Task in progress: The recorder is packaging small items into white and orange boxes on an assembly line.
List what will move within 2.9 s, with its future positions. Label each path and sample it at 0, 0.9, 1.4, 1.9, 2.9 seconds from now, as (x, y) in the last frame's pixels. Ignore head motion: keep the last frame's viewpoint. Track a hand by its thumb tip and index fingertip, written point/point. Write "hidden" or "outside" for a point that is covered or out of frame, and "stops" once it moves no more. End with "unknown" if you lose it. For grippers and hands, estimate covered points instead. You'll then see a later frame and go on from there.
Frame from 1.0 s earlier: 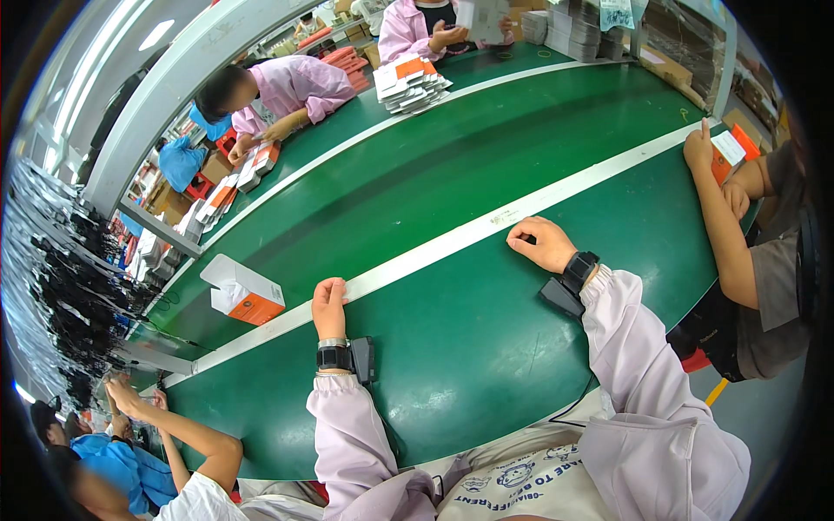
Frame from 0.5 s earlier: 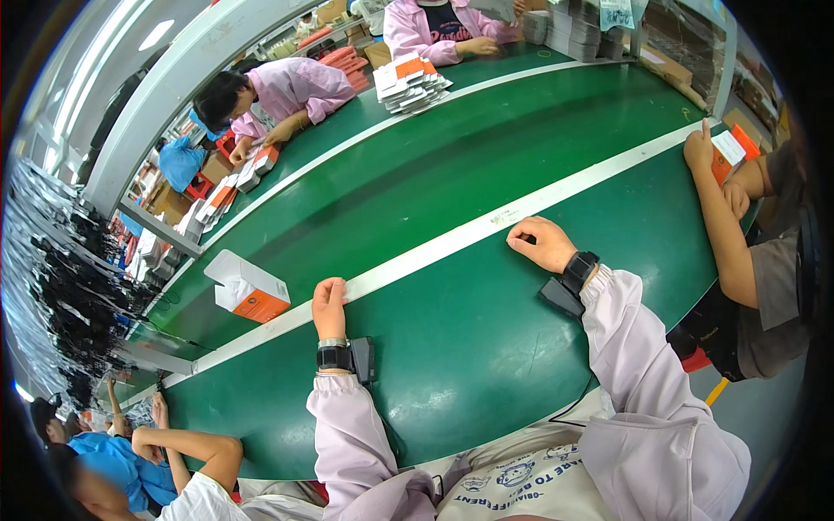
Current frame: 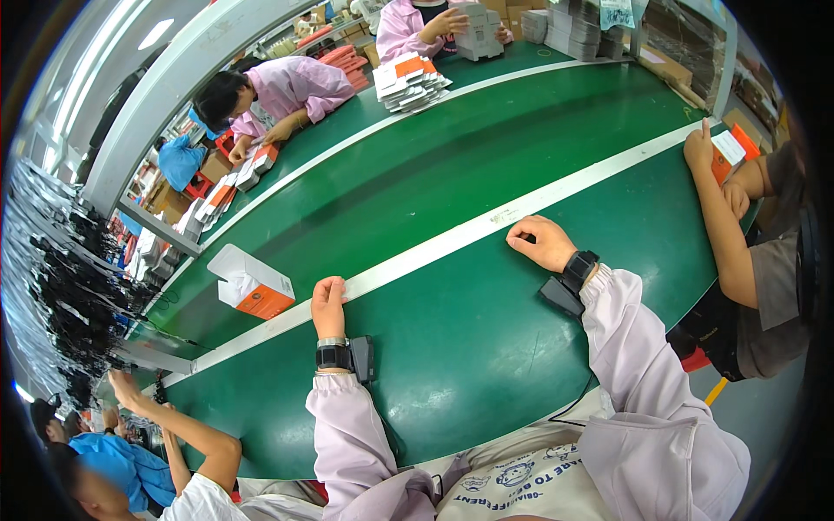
left hand: (334, 279)/(338, 279) (280, 280)/(284, 277) (256, 286)/(264, 280) (252, 293)/(259, 287) (252, 296)/(258, 293)

